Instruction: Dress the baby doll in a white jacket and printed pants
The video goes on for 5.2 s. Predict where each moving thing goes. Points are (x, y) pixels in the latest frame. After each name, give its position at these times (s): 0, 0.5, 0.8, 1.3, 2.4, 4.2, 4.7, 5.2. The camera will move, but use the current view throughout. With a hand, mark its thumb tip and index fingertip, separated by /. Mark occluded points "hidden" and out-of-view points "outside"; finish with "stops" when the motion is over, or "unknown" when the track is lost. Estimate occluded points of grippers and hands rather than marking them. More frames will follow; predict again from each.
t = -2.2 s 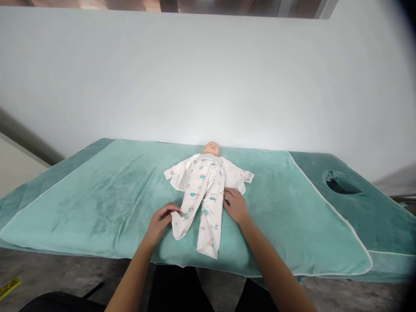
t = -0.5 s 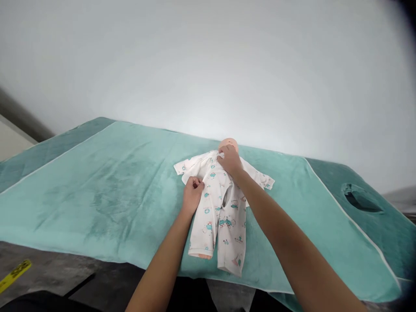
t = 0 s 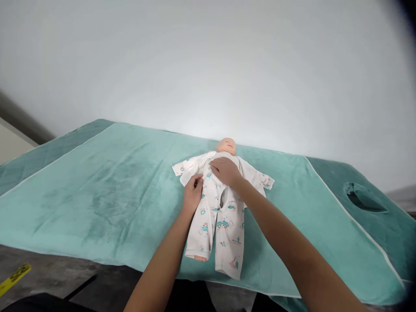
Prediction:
printed baby pants: (218, 211) (217, 211) (216, 210) (218, 209) (247, 216) (229, 205) (228, 205) (226, 205)
left hand: (202, 180)/(205, 177) (205, 179)/(205, 183) (208, 180)/(205, 178) (204, 181)/(205, 182) (203, 268)/(211, 263) (214, 196)/(220, 189) unknown

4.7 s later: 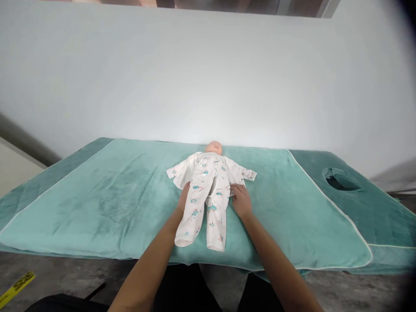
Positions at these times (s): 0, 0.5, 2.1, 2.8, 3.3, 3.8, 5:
white baby jacket: (212, 166) (212, 165) (212, 167) (213, 168) (211, 171) (210, 177) (211, 170)
printed baby pants: (209, 195) (207, 195) (206, 199) (206, 199) (206, 199) (206, 199) (206, 213)
right hand: (236, 194)/(227, 190) (239, 194)/(231, 185) (245, 180)/(245, 181) (253, 180)/(247, 179) (253, 178)/(249, 181) unknown

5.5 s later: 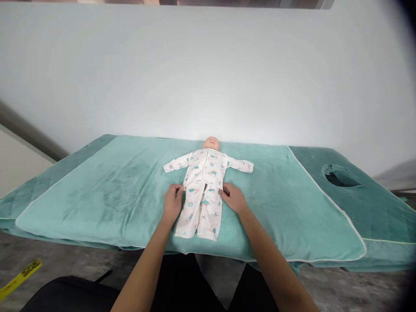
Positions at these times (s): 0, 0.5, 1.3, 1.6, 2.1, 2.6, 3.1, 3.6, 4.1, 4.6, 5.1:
white baby jacket: (207, 168) (211, 168) (211, 168) (211, 166) (208, 164) (207, 162) (208, 163) (207, 161) stops
printed baby pants: (202, 208) (207, 206) (210, 212) stops
left hand: (183, 188)/(184, 190) (199, 198)/(197, 192) unknown
right hand: (221, 191)/(222, 192) (227, 184)/(225, 180) (234, 181)/(232, 183) (217, 155)/(218, 158) (214, 152)/(215, 155) (212, 148)/(211, 151) (212, 153)/(211, 155) (208, 155)/(211, 154) (216, 149)/(215, 151) stops

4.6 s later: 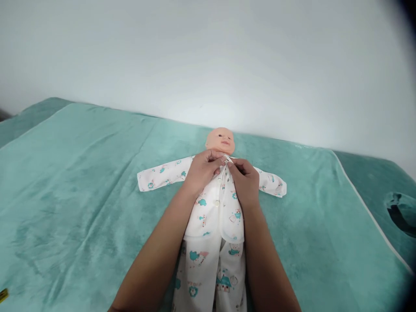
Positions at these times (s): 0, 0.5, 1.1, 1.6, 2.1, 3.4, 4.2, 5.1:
left hand: (227, 159)/(223, 161) (227, 158)/(223, 162) (226, 162)/(228, 155) (222, 159)/(223, 148) (224, 158)/(224, 151) (218, 164)/(225, 158) (222, 191)/(217, 190) (226, 185)/(223, 186)
right hand: (230, 164)/(228, 163) (229, 164)/(225, 163) (225, 168)/(227, 158) (224, 166)/(226, 162) (225, 166)/(226, 161) (220, 175)/(227, 173) (232, 191)/(233, 194) (229, 191)/(229, 192)

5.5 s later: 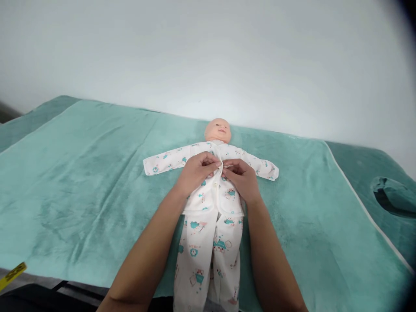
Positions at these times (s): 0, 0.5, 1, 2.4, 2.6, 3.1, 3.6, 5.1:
left hand: (222, 164)/(219, 165) (218, 168)/(219, 165) (217, 168)/(219, 164) (216, 169)/(218, 170) (217, 168)/(218, 170) (213, 168)/(216, 167) (214, 166)/(215, 163) (217, 167)/(220, 166)

